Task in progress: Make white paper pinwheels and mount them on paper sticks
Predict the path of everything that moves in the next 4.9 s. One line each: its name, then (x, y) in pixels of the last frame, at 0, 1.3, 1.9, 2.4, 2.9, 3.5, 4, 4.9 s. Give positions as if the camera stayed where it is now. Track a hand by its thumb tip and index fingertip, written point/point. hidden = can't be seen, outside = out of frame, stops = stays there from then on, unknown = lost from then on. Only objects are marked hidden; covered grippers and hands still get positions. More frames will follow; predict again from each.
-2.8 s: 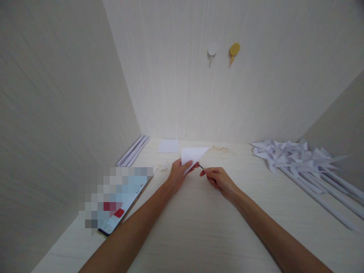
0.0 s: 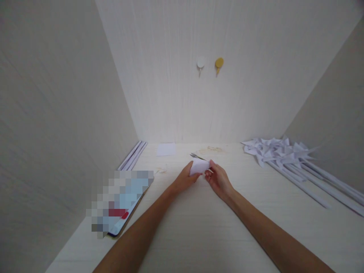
creased white paper square: (200, 166) (200, 176) (198, 163) (182, 157) (182, 149) (183, 148) (183, 148) (181, 150)
small metal scissors: (198, 157) (198, 157) hidden hidden (205, 153) (200, 169) stops
left hand: (202, 174)/(201, 167) (202, 176)/(198, 168) (187, 159)/(183, 157) (183, 155)/(179, 160) (183, 156)/(179, 160) (186, 156)/(181, 162) (190, 158)/(187, 160) (187, 158)/(185, 157)
right hand: (208, 161)/(209, 166) (206, 166)/(206, 166) (213, 158)/(217, 162) (198, 156)/(200, 152) (207, 157)/(206, 159) (199, 164)/(194, 169) (198, 166)/(194, 171) (196, 168)/(194, 173)

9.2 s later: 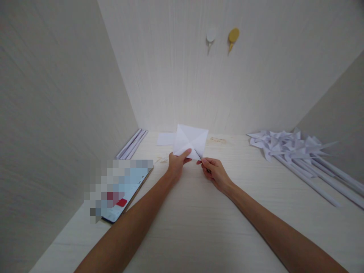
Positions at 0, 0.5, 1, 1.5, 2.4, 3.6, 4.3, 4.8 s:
creased white paper square: (191, 141) (192, 141) (192, 142) (194, 142) (195, 143) (190, 137) (181, 138) (184, 138)

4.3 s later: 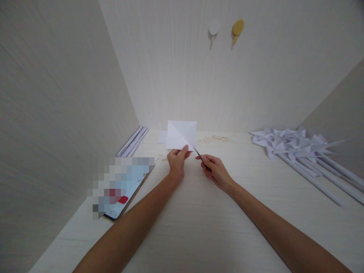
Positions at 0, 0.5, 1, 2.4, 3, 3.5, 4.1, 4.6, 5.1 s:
creased white paper square: (181, 135) (185, 135) (185, 136) (189, 137) (191, 138) stops
left hand: (188, 145)/(186, 149) (190, 146)/(188, 151) (191, 146)/(188, 151) (194, 148)/(191, 153) (197, 150)/(195, 153) (198, 150)/(196, 154) (197, 150)/(194, 147) (192, 148)/(189, 145) (193, 148)/(189, 145)
right hand: (200, 157)/(196, 159) (200, 156)/(196, 159) (200, 156)/(196, 159) (202, 155)/(198, 159) (202, 155)/(206, 164) stops

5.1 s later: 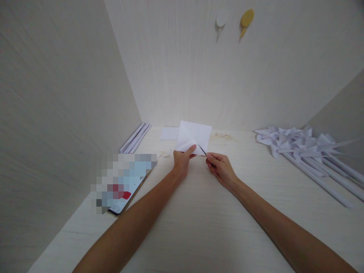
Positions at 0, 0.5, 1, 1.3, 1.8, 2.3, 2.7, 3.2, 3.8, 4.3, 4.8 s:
creased white paper square: (193, 137) (194, 137) (196, 138) (197, 138) (197, 140) (198, 140) (192, 133) (190, 131) (187, 132) (189, 133) (190, 132)
left hand: (196, 145)/(193, 142) (197, 145)/(193, 142) (198, 146)/(195, 144) (199, 146)/(196, 143) (200, 147)/(197, 145) (190, 142)/(188, 142) (188, 141)/(185, 141) (190, 142)/(187, 149) (196, 144)/(196, 147) stops
right hand: (205, 154)/(208, 161) (205, 154)/(206, 156) (206, 154)/(207, 157) (206, 154)/(207, 157) (206, 153)/(208, 158) (206, 154)/(208, 158) (206, 153)/(204, 155) (207, 152)/(205, 154) (205, 154)/(204, 157) (206, 154)/(204, 157) (205, 154)/(207, 159)

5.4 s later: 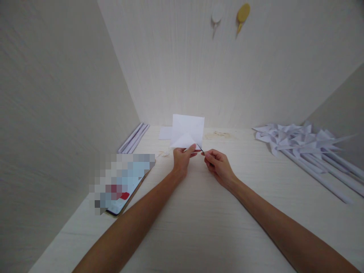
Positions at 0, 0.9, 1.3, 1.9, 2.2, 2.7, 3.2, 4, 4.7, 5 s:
creased white paper square: (188, 131) (187, 133) (192, 134) (193, 135) (194, 136) (193, 136) (193, 136) (196, 137) (189, 134) (188, 134)
left hand: (197, 144)/(195, 146) (193, 142)/(191, 143) (197, 144)/(195, 143) (199, 146)/(196, 141) (199, 146)/(196, 141) (199, 147)/(196, 142) (194, 143)/(192, 142) (196, 144)/(193, 143) (184, 138)/(180, 143) (185, 141)/(181, 140)

